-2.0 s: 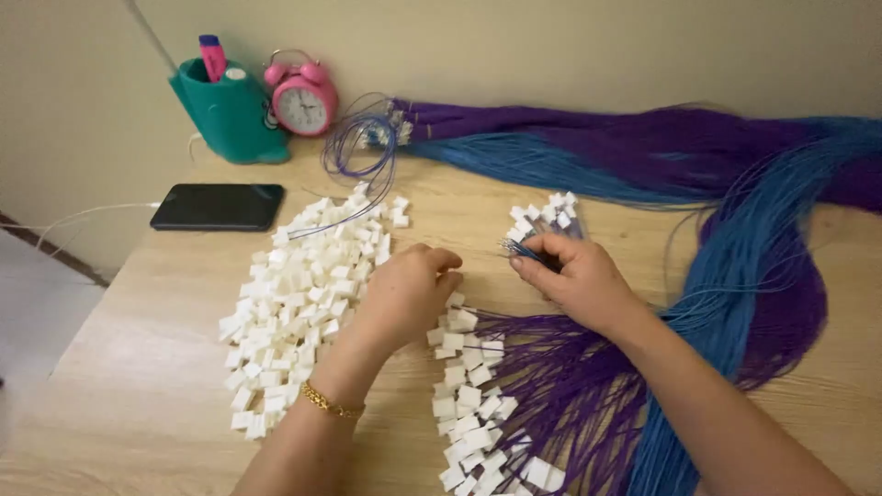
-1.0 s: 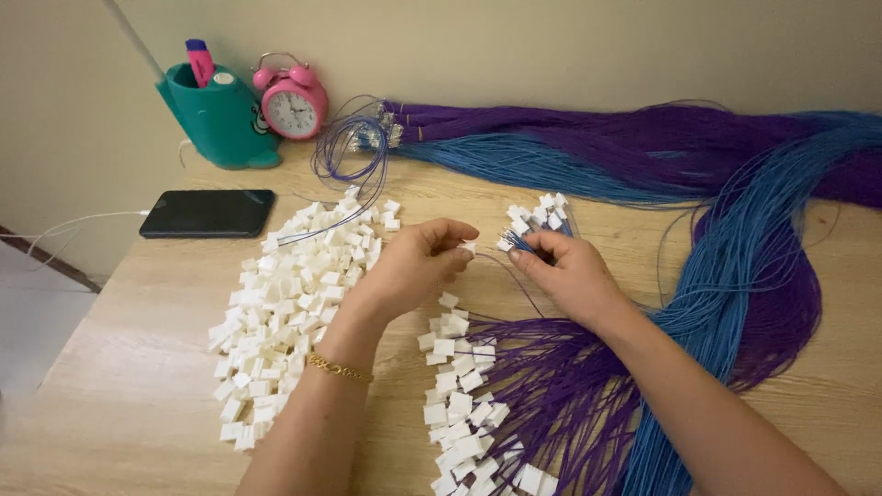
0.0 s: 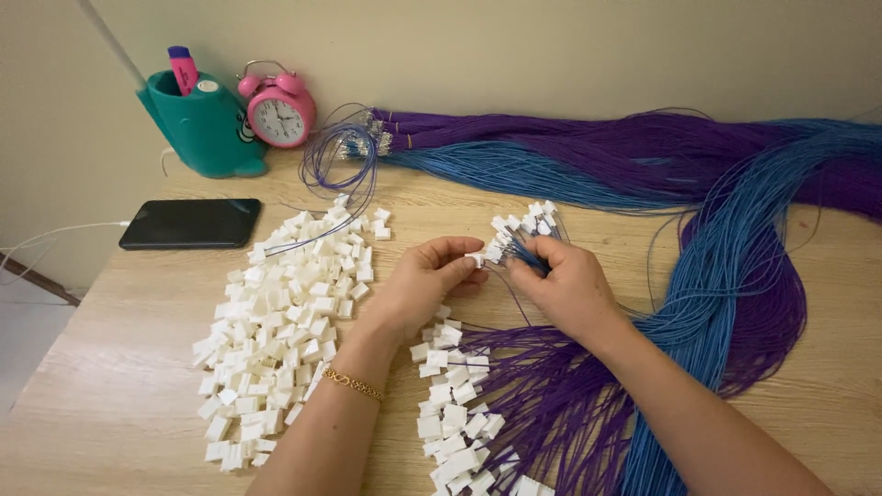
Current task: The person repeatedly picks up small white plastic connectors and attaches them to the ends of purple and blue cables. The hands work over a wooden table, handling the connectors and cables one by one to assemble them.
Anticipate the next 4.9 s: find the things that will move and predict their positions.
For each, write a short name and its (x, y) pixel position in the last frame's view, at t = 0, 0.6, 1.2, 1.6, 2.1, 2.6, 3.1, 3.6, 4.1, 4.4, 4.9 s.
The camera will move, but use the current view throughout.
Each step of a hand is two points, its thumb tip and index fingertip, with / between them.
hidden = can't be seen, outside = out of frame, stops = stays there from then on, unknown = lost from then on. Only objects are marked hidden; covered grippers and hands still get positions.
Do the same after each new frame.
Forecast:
bunch of blue cables: (528, 255) (525, 257) (521, 264) (522, 264) (508, 258) (507, 261) (504, 271) (509, 265) stops
white connector on purple wire: (475, 259) (475, 262) (479, 266) (484, 266) (487, 264) (491, 268) (475, 270) (487, 262) hidden hidden hidden
white connector on purple wire: (442, 311) (442, 311) (442, 311) (442, 311) (442, 311) (442, 311) (442, 311) (441, 312) (460, 270) (467, 270) (469, 272)
left hand: (471, 264)/(478, 247) (472, 265)/(481, 249) (479, 268)/(484, 255) (484, 267)/(487, 257) (483, 256)/(481, 246) (491, 261)/(490, 262) (450, 286)/(453, 273) (433, 320)/(452, 309) (463, 290)/(468, 266) (474, 285)/(475, 260) (475, 287)/(477, 262)
right hand: (507, 269)/(518, 274) (511, 266)/(524, 274) (502, 272)/(514, 275) (497, 268)/(509, 273) (497, 271)/(499, 275) (499, 274)/(501, 277) (494, 280)/(490, 279) (501, 274)/(502, 277) stops

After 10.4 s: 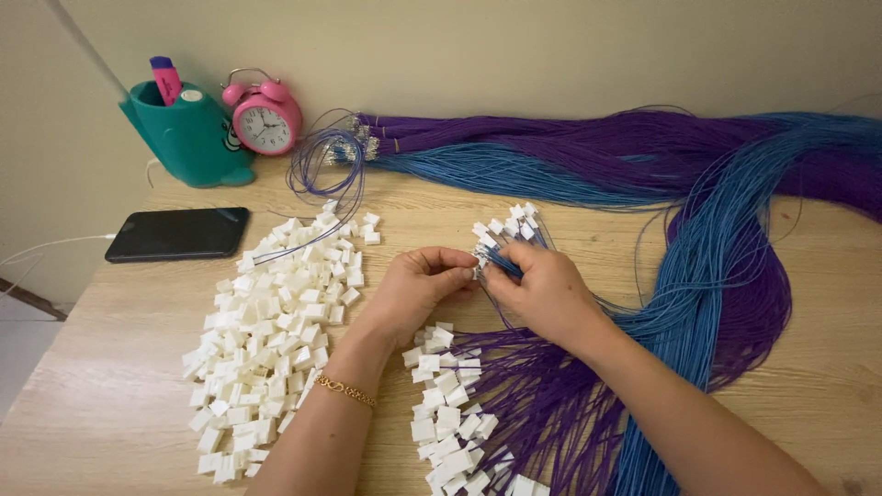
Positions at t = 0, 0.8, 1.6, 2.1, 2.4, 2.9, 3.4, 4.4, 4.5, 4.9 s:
white connector on purple wire: (475, 273) (474, 260) (490, 252) hidden hidden hidden hidden hidden hidden hidden
white connector on purple wire: hidden hidden hidden (441, 280) (451, 268) (451, 268) (443, 268) (460, 259) stops
left hand: (474, 277)/(473, 262) (467, 273)/(465, 256) (471, 355)/(467, 345) (467, 287)/(475, 283) (488, 275)/(486, 263) (481, 271)/(482, 267) (470, 265)/(470, 263) (459, 263)/(468, 241) stops
right hand: (486, 273)/(497, 276) (487, 252)/(483, 250) (501, 266)/(501, 271) (498, 262)/(489, 267) (497, 271)/(490, 270) (496, 275)/(495, 279) (497, 269)/(503, 270) (491, 259)/(495, 264) stops

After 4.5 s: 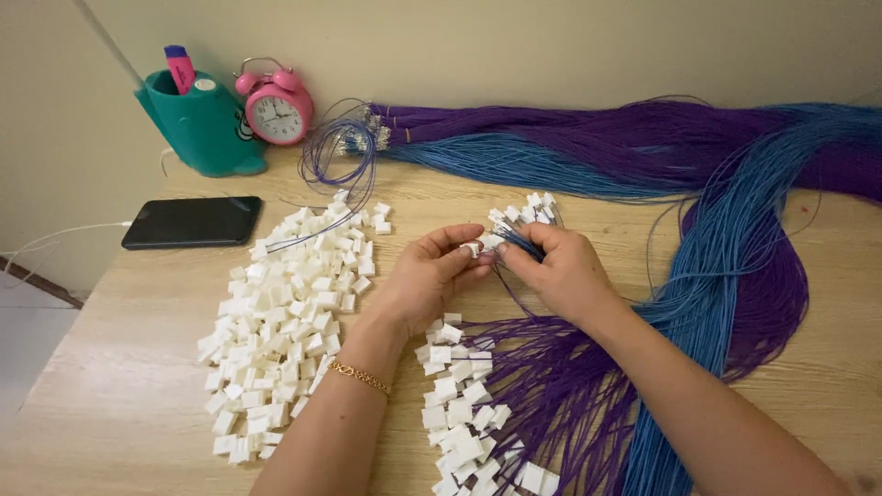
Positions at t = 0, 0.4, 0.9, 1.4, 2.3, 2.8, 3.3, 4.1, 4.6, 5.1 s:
bunch of blue cables: (522, 242) (521, 242) (519, 243) (515, 247) (498, 251) (497, 250) (498, 251) (515, 249) stops
left hand: (471, 252)/(480, 231) (476, 253)/(485, 233) (480, 252)/(480, 231) (483, 254)/(483, 237) (457, 318)/(461, 307) (461, 279)/(468, 271) (476, 253)/(476, 253) (468, 250)/(476, 251) (466, 250)/(477, 249) (474, 252)/(479, 250)
right hand: (502, 250)/(509, 256) (502, 248)/(514, 256) (500, 246)/(509, 254) (497, 249)/(502, 252) (491, 263)/(492, 269) (498, 259)/(491, 261) (496, 265)/(494, 262) (503, 262)/(504, 261) stops

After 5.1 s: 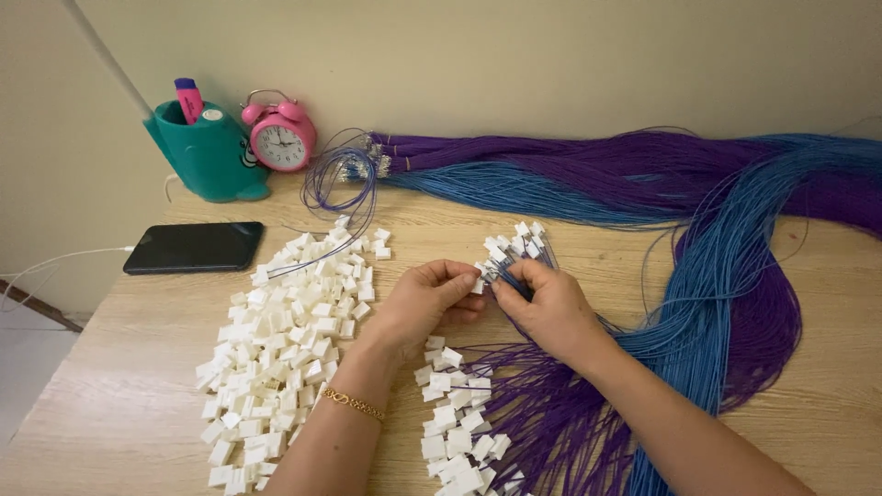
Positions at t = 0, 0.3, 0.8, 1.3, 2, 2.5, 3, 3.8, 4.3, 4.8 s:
bunch of blue cables: (513, 280) (512, 278) (510, 277) (501, 269) (505, 269) (494, 294) (508, 280) stops
white connector on purple wire: (434, 342) (434, 342) (434, 342) (434, 342) (438, 330) (441, 322) (454, 292) (467, 285) stops
left hand: (471, 277)/(477, 276) (474, 280)/(476, 277) (476, 278)/(478, 275) (478, 276)/(478, 271) (475, 265)/(477, 265) (436, 336)/(445, 316) (447, 305)/(457, 288) (470, 298)/(470, 278) stops
right hand: (496, 290)/(503, 291) (498, 285)/(505, 287) (495, 287)/(501, 288) (495, 283)/(493, 287) (493, 277)/(496, 273) (483, 301)/(482, 303) (496, 291)/(495, 291) (493, 292)/(502, 292) stops

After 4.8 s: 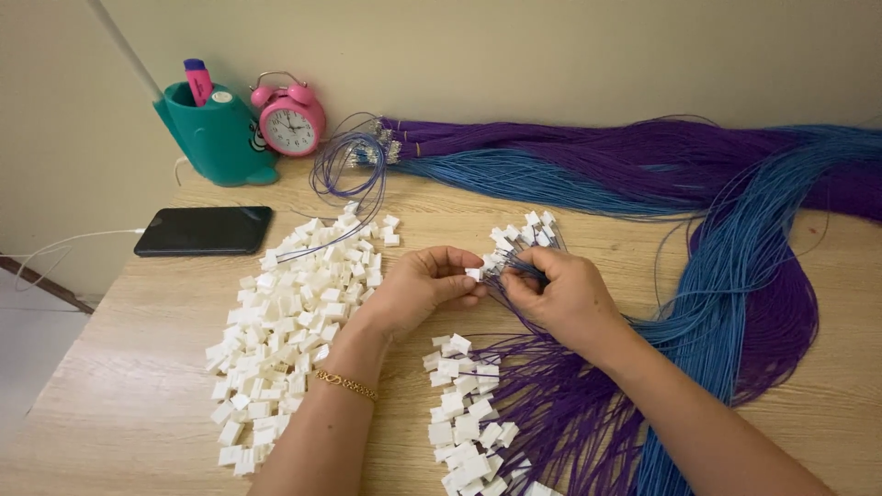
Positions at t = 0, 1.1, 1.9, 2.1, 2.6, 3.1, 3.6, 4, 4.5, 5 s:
bunch of blue cables: (522, 270) (515, 272) (513, 275) (511, 275) (515, 263) (504, 272) stops
white connector on purple wire: hidden hidden hidden (441, 339) (441, 339) (441, 339) (463, 301) (480, 272) (485, 273) (489, 272)
left hand: (474, 285)/(479, 265) (469, 281)/(480, 264) (479, 285)/(484, 269) (483, 285)/(486, 269) (481, 274)/(483, 260) (464, 301)/(461, 289) (458, 296)/(466, 291) (485, 278)/(486, 272) (485, 275)/(488, 274) (488, 270)/(490, 269)
right hand: (505, 280)/(512, 279) (502, 280)/(510, 275) (503, 281)/(509, 274) (500, 281)/(510, 274) (503, 266)/(503, 263) (497, 286)/(494, 288) (505, 272)/(504, 289) (499, 278)/(499, 290) (504, 277)/(504, 272) (507, 276)/(506, 276)

